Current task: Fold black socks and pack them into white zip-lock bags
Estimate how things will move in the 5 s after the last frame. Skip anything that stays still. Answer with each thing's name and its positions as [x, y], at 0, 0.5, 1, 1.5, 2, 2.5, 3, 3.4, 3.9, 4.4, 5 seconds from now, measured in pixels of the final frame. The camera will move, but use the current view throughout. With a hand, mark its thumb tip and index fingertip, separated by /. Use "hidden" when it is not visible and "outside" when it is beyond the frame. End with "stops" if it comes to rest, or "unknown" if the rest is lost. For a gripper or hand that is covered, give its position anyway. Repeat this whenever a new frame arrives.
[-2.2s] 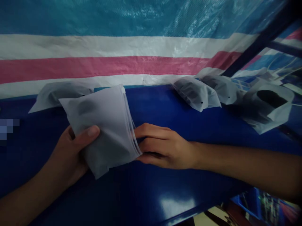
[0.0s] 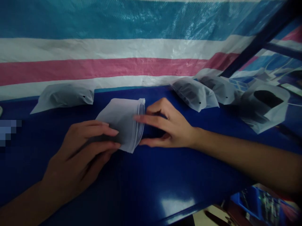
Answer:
white zip-lock bag with black socks: [122, 123] [128, 129] [125, 119] [136, 120] [130, 124] [132, 123] [133, 123] [132, 125] [132, 125] [125, 119] [115, 112]
left hand: [109, 149]/[120, 146] [111, 157]/[122, 157] [91, 118]/[92, 132] [130, 182]/[133, 136] [111, 145]/[125, 140] [117, 154]/[131, 149] [117, 155]/[130, 152] [118, 160]/[132, 153] [117, 158]/[132, 154] [98, 141]/[111, 137] [80, 115]/[82, 118]
right hand: [142, 146]/[134, 120] [150, 112]/[142, 107] [151, 123]/[161, 129] [146, 143]/[150, 155] [138, 170]/[135, 157] [137, 161]/[131, 154] [139, 158]/[136, 150] [136, 167]/[134, 158] [137, 158]/[134, 156] [147, 125]/[143, 122] [154, 108]/[151, 103]

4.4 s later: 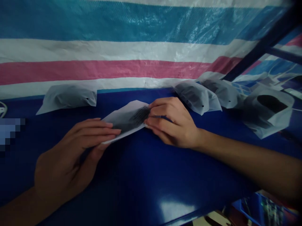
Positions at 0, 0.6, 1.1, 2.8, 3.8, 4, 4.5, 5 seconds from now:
white zip-lock bag with black socks: [127, 121] [118, 113] [122, 116] [124, 118] [120, 120] [120, 119] stops
white zip-lock bag with black socks: [67, 98] [67, 98] [67, 98] [71, 98] [73, 96] [74, 98] [75, 96] [77, 97]
white zip-lock bag with black socks: [197, 97] [197, 97] [197, 97] [197, 97] [197, 97] [197, 97] [197, 97] [189, 103]
left hand: [102, 143]/[115, 139] [85, 117]/[86, 119] [105, 128]/[104, 117] [88, 107]/[86, 91] [88, 105]/[73, 83] [78, 105]/[71, 84] [85, 105]/[75, 94] [86, 106]/[76, 94]
right hand: [151, 127]/[146, 125] [157, 110]/[155, 106] [160, 113]/[160, 109] [155, 121]/[144, 102] [150, 143]/[136, 119] [149, 135]/[140, 109] [186, 82]/[184, 71] [194, 99]/[195, 85]

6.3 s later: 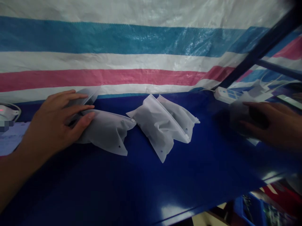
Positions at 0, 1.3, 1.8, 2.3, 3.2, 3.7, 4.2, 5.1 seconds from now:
white zip-lock bag with black socks: [106, 131] hidden hidden [100, 144] [92, 112] stops
white zip-lock bag with black socks: [81, 102] hidden hidden [45, 129] stops
white zip-lock bag with black socks: [157, 127] [157, 127] [157, 127] [157, 127] [142, 151] [116, 173] [100, 190] [97, 183]
white zip-lock bag with black socks: [179, 117] [160, 121] [161, 123] [159, 122] [147, 114] [135, 113] stops
open white zip-lock bag with black socks: [248, 116] [167, 106] [169, 107] [172, 110] [171, 106] [166, 106] [157, 104] [163, 105]
right hand: [233, 120]/[240, 102] [157, 125]/[154, 107] [156, 126]/[156, 109] [167, 156]/[153, 105] [145, 137]/[140, 105] [136, 129]/[132, 97] [141, 136]/[138, 89] [165, 115]/[164, 96]

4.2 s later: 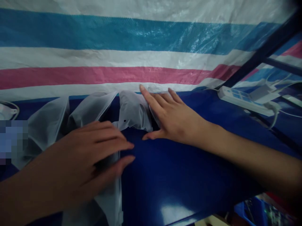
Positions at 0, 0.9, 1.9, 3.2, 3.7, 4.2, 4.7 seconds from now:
white zip-lock bag with black socks: [134, 111] [136, 110] [134, 104] stops
open white zip-lock bag with black socks: [163, 104] [167, 104] [171, 107] [152, 115] [153, 112] [155, 118] [160, 134]
left hand: [130, 151]/[138, 143] [148, 126]/[150, 112] [149, 114]/[158, 64] [136, 106]/[148, 101] [131, 96]/[143, 98] [141, 105]/[144, 99] [153, 126]/[157, 118]
right hand: [144, 137]/[141, 88] [170, 115]/[168, 95] [185, 119]/[186, 96] [179, 105]/[168, 97] [181, 112]/[180, 108] [183, 112]/[179, 108] [181, 129]/[168, 108]

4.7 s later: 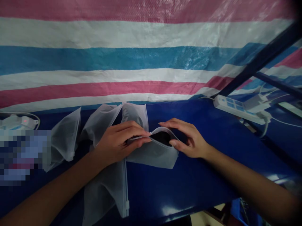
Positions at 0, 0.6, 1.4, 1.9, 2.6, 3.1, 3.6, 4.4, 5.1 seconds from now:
open white zip-lock bag with black socks: [153, 148] [153, 148] [156, 158] [154, 157] [157, 153] [162, 154] [159, 150] [160, 154] [159, 155]
left hand: [148, 141]/[151, 136] [148, 137]/[142, 135] [148, 142]/[132, 146] [146, 139]/[130, 146] [145, 138]/[144, 140] [147, 137]/[140, 142] [146, 133]/[139, 139] [152, 145]/[147, 143] [154, 151]/[139, 146]
right hand: [170, 143]/[160, 126] [164, 150]/[159, 128] [148, 150]/[148, 148] [149, 147]/[152, 149] [165, 141]/[164, 144] [187, 141]/[186, 145] [188, 141]/[190, 146] [170, 145]/[162, 146] [175, 159]/[175, 162]

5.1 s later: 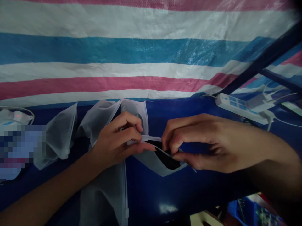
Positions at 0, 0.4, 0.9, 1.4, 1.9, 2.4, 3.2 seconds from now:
open white zip-lock bag with black socks: [159, 155] [161, 155] [157, 149] [156, 150] [155, 150] [155, 150] [158, 154]
left hand: [154, 151]/[139, 144] [154, 153]/[140, 147] [154, 148]/[139, 145] [155, 155]/[136, 154] [154, 148]/[134, 154] [153, 147]/[131, 154] [159, 174]/[145, 160]
right hand: [178, 160]/[177, 163] [171, 153]/[164, 151] unknown

